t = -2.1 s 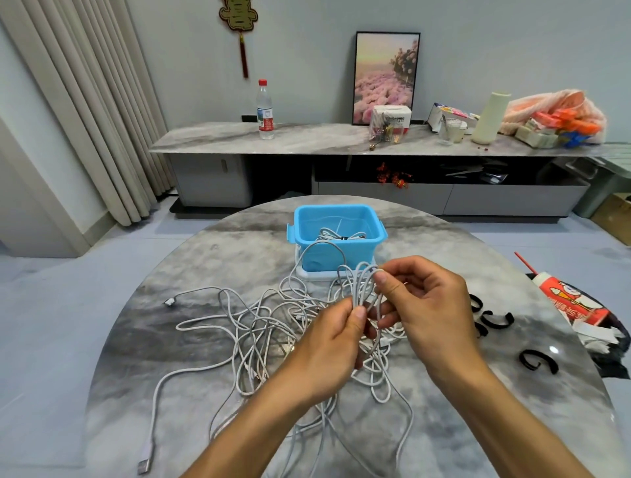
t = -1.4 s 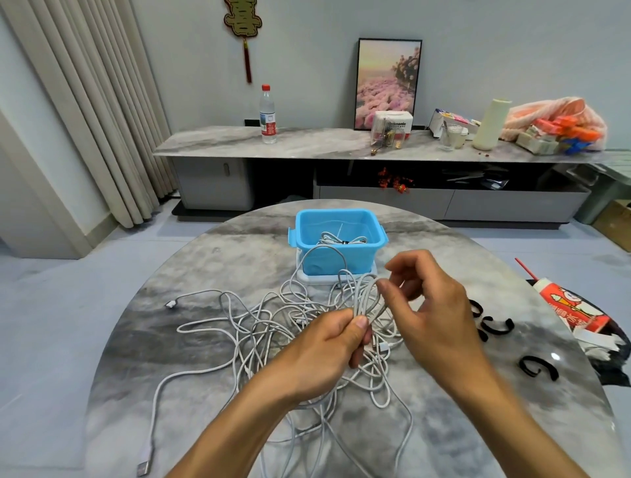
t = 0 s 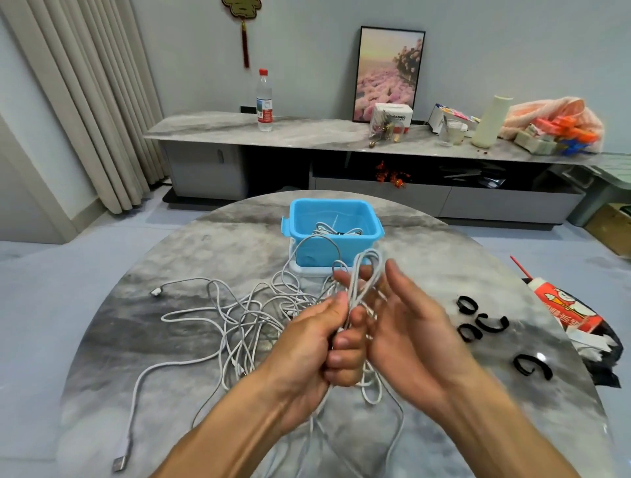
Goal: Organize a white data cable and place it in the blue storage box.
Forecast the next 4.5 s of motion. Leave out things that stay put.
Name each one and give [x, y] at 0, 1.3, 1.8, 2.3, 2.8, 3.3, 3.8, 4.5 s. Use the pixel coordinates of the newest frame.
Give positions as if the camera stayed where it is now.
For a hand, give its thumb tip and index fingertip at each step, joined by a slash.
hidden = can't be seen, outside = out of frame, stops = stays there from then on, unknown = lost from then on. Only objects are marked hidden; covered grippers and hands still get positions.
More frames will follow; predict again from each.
white data cable: [359, 294] [381, 300] [358, 288] [376, 305] [406, 331] [408, 346] [270, 231] [358, 274]
left hand: [352, 290]/[359, 316] [381, 313]/[395, 345] [365, 304]/[371, 322] [377, 295]/[381, 338] [395, 326]/[389, 363] [406, 322]/[423, 359] [268, 235]/[286, 245] [353, 292]/[345, 312]
right hand: [374, 268]/[348, 285] [426, 272]/[403, 269] [374, 285]/[362, 282] [388, 274]/[389, 290] [409, 246]/[397, 290] [435, 231]/[429, 294] [303, 351]/[324, 365] [389, 315]/[399, 326]

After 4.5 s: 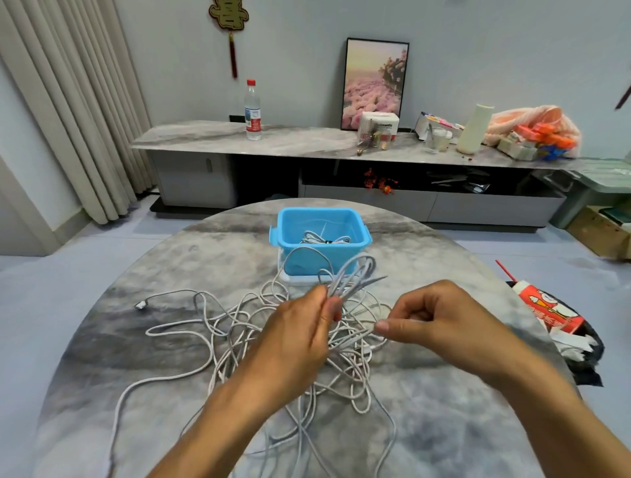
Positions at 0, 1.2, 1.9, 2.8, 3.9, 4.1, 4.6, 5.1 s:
white data cable: [343, 286] [350, 297] [349, 300] [359, 308] [370, 320] [397, 330] [329, 265] [229, 233]
left hand: [339, 304]/[332, 324] [347, 307]/[353, 339] [357, 306]/[372, 334] [361, 313]/[364, 347] [375, 329]/[348, 365] [390, 331]/[380, 378] [317, 269]/[327, 303] [230, 234]/[250, 256]
right hand: [374, 327]/[385, 337] [398, 281]/[366, 274] [371, 284]/[369, 267] [380, 266]/[372, 300] [372, 253]/[356, 281] [400, 237]/[404, 290] [358, 280]/[288, 327] [355, 317]/[393, 327]

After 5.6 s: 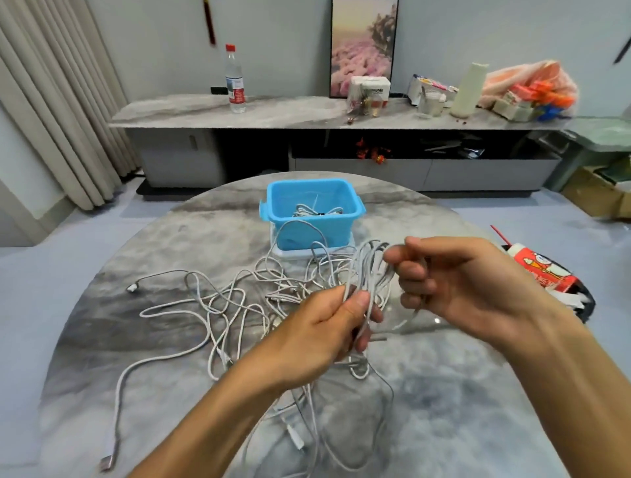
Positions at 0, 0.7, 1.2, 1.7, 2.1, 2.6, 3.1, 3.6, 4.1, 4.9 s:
white data cable: [361, 284] [323, 263] [345, 273] [332, 272] [344, 277] [369, 313] [375, 318] [363, 340] [365, 310] [175, 191]
left hand: [370, 288]/[378, 320] [335, 270]/[345, 296] [363, 285]/[355, 317] [345, 284]/[334, 318] [356, 287]/[349, 319] [385, 315]/[359, 353] [378, 289]/[380, 348] [381, 306]/[386, 343] [373, 281]/[388, 313] [178, 196]/[200, 222]
right hand: [404, 243]/[384, 259] [361, 253]/[341, 232] [366, 244]/[361, 229] [339, 264]/[324, 258] [350, 259]/[343, 251] [382, 222]/[376, 271] [373, 220]/[386, 281] [353, 221]/[363, 291] [374, 203]/[374, 279] [325, 287]/[341, 321]

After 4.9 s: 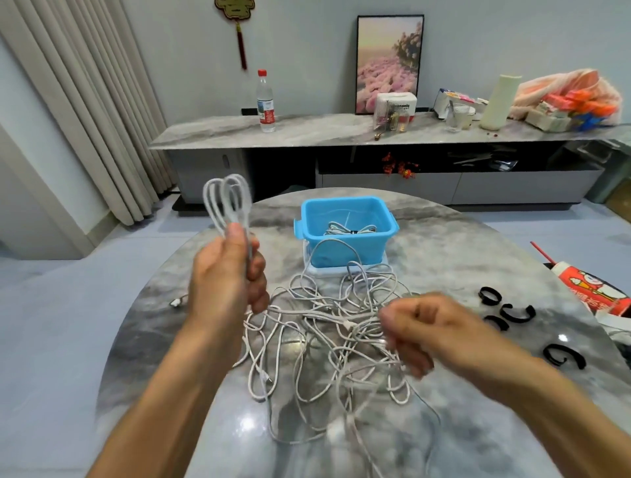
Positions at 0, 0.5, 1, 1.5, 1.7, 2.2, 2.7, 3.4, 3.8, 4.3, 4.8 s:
white data cable: [234, 219] [399, 309] [366, 287] [365, 281] [366, 284] [373, 294] [394, 304] [460, 351] [475, 382] [461, 368] [440, 340]
left hand: [233, 222]/[253, 247] [396, 313]/[393, 356] [375, 292]/[372, 331] [377, 284]/[396, 325] [377, 289]/[391, 320] [382, 299]/[391, 334] [411, 314]/[416, 356] [465, 344]/[479, 376] [473, 365]/[497, 390] [455, 333]/[489, 376] [441, 336]/[443, 378]
right hand: [375, 313]/[392, 348] [427, 284]/[435, 307] [414, 278]/[371, 264] [382, 284]/[378, 282] [383, 283]/[383, 285] [398, 273]/[394, 277] [385, 274]/[373, 274] [447, 223]/[438, 257] [486, 190]/[510, 286] [464, 201]/[496, 279] [454, 229]/[463, 279]

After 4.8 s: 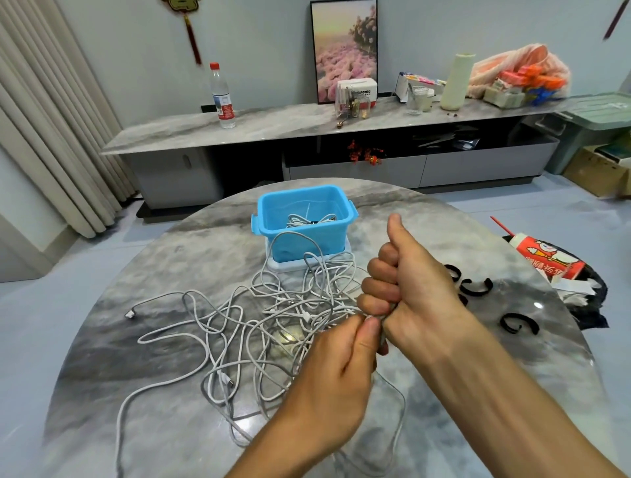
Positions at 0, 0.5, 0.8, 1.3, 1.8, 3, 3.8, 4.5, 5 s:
white data cable: [378, 323] [372, 345] [376, 321] [351, 302] [323, 300] [306, 292] [318, 293] [326, 297] [350, 320]
black velcro cable tie: [520, 321] [520, 321] [520, 321] [520, 321] [397, 269] [282, 302] [297, 306] [305, 313] [328, 336]
left hand: [378, 319]/[381, 361] [378, 323]/[388, 354] [381, 326]/[379, 365] [353, 315]/[359, 345] [327, 306]/[338, 334] [313, 307]/[313, 311] [309, 279]/[328, 322] [315, 288]/[329, 318] [342, 309]/[352, 358]
right hand: [388, 209]/[397, 259] [377, 205]/[398, 262] [382, 226]/[381, 268] [545, 324]/[539, 309] [413, 273]/[416, 276] [316, 298]/[318, 294] [333, 310]/[327, 299] [329, 309]/[326, 295] [333, 314]/[312, 304]

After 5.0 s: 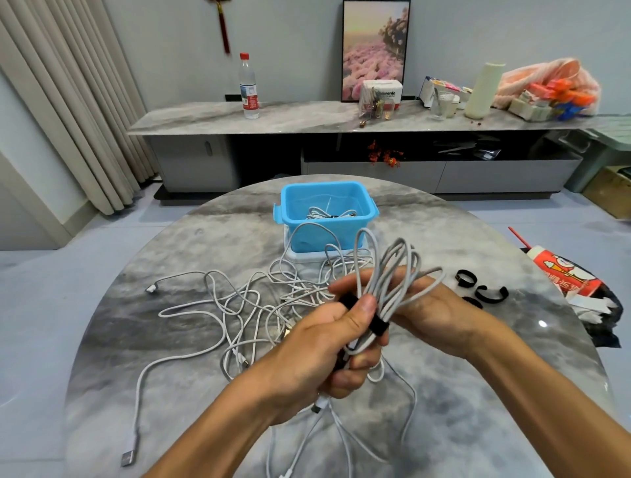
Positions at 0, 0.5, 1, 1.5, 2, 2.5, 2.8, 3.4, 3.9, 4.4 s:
white data cable: [383, 306] [374, 292] [333, 265] [330, 254] [320, 252] [253, 227] [311, 246] [331, 255] [345, 269] [345, 269]
black velcro cable tie: [370, 315] [370, 309] [338, 274] [334, 265] [323, 264] [262, 237] [315, 257] [329, 261] [338, 271] [336, 266]
left hand: [376, 295]/[383, 342] [371, 291]/[379, 331] [344, 284]/[346, 298] [328, 270]/[324, 258] [316, 260]/[315, 257] [260, 237]/[252, 247] [310, 256]/[310, 259] [335, 271]/[326, 259] [347, 287]/[340, 270] [341, 270]/[337, 285]
right hand: [362, 301]/[339, 291] [357, 297]/[358, 302] [356, 276]/[359, 302] [352, 279]/[348, 304] [342, 282]/[341, 306] [396, 260]/[392, 284] [345, 270]/[349, 271] [339, 272]/[335, 272] [342, 280]/[331, 278] [341, 283]/[329, 276]

